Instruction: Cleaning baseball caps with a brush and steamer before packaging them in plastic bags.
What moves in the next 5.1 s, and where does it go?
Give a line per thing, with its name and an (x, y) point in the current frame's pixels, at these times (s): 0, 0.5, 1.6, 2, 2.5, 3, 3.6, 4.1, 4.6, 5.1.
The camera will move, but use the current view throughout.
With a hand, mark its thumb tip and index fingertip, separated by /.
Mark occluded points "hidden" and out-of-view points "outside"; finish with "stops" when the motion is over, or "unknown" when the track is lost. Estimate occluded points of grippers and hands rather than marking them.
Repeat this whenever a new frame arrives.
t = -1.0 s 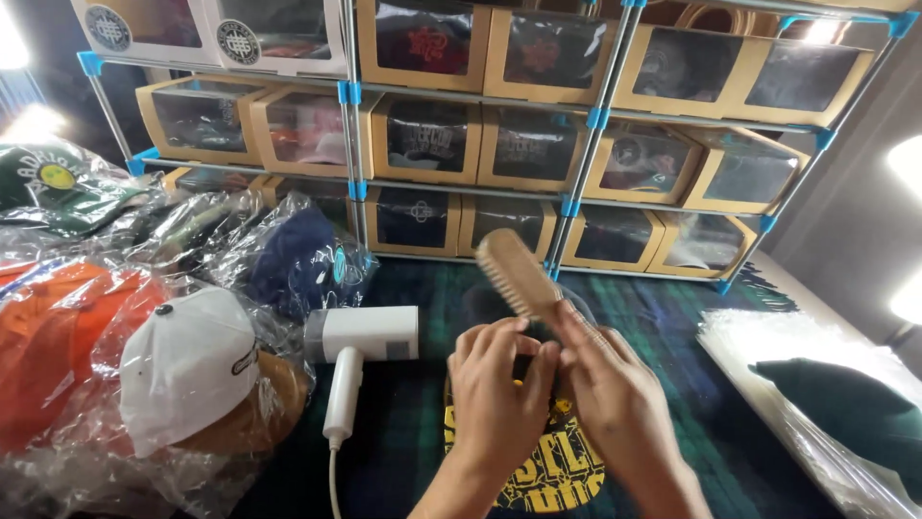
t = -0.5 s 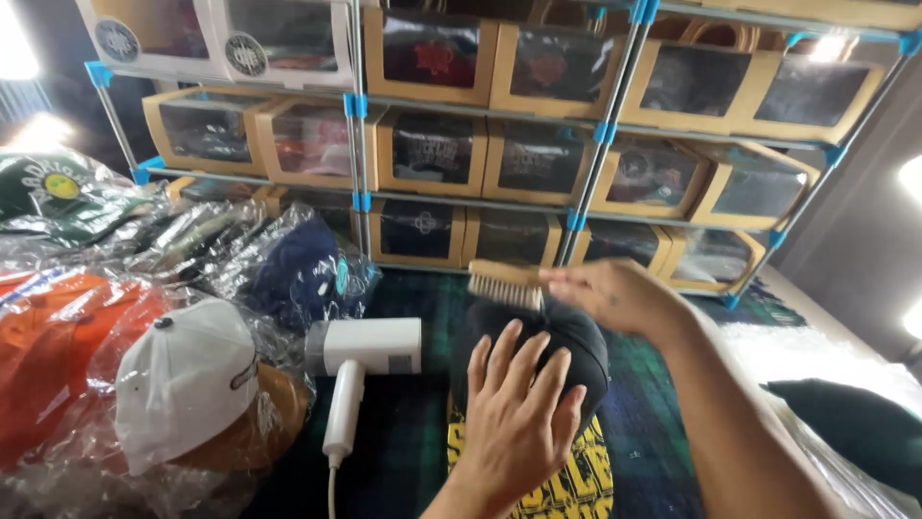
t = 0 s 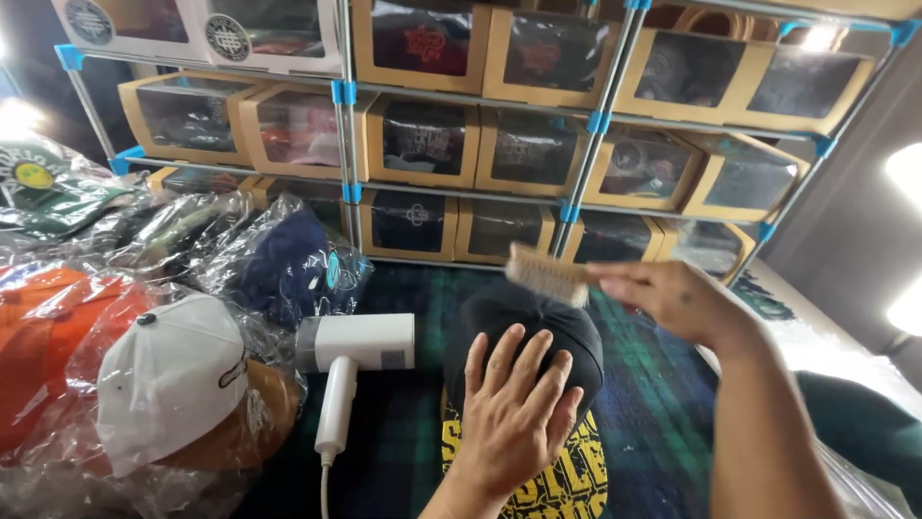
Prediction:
wooden brush with pale bristles: (555, 275) (534, 266) (507, 275) (552, 328) (606, 393) (610, 351) (627, 415) (595, 403) (583, 375) (600, 329)
left hand: (579, 389)/(569, 357) (581, 391)/(571, 360) (581, 394)/(572, 362) (577, 395)/(563, 357) (571, 415)/(523, 345) (558, 422)/(519, 344) (557, 424)/(519, 345) (551, 427)/(518, 341) stops
right hand: (607, 278)/(592, 268) (563, 273)/(553, 267) (543, 277)/(533, 272) (621, 325)/(608, 335) (631, 409)/(615, 394) (647, 426)/(640, 378) (638, 468)/(638, 439) (626, 471)/(634, 426) (613, 459)/(623, 413) (622, 387)/(616, 355)

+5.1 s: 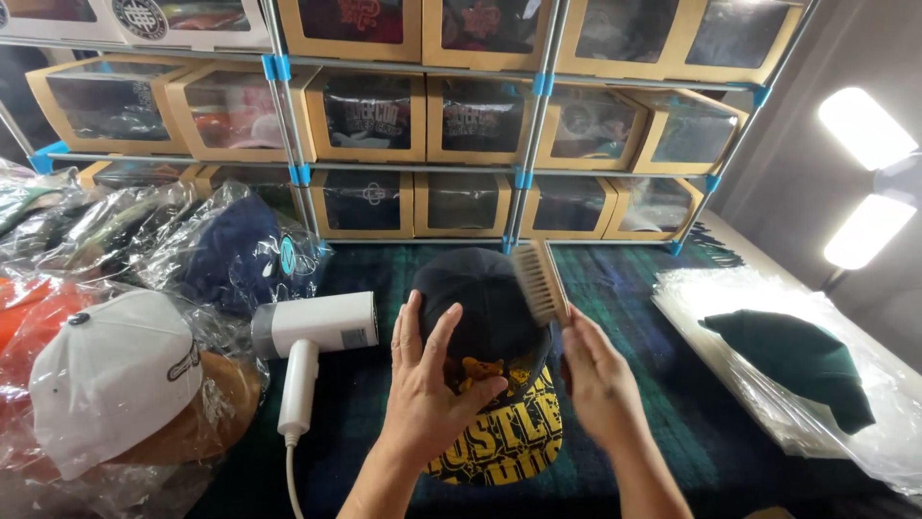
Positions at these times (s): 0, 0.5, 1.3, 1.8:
wooden brush with pale bristles: (543, 287) (525, 254) (479, 257) (517, 251)
right hand: (565, 338)/(561, 310) (559, 291)/(552, 270) (527, 250)/(508, 244) (553, 271)/(547, 266)

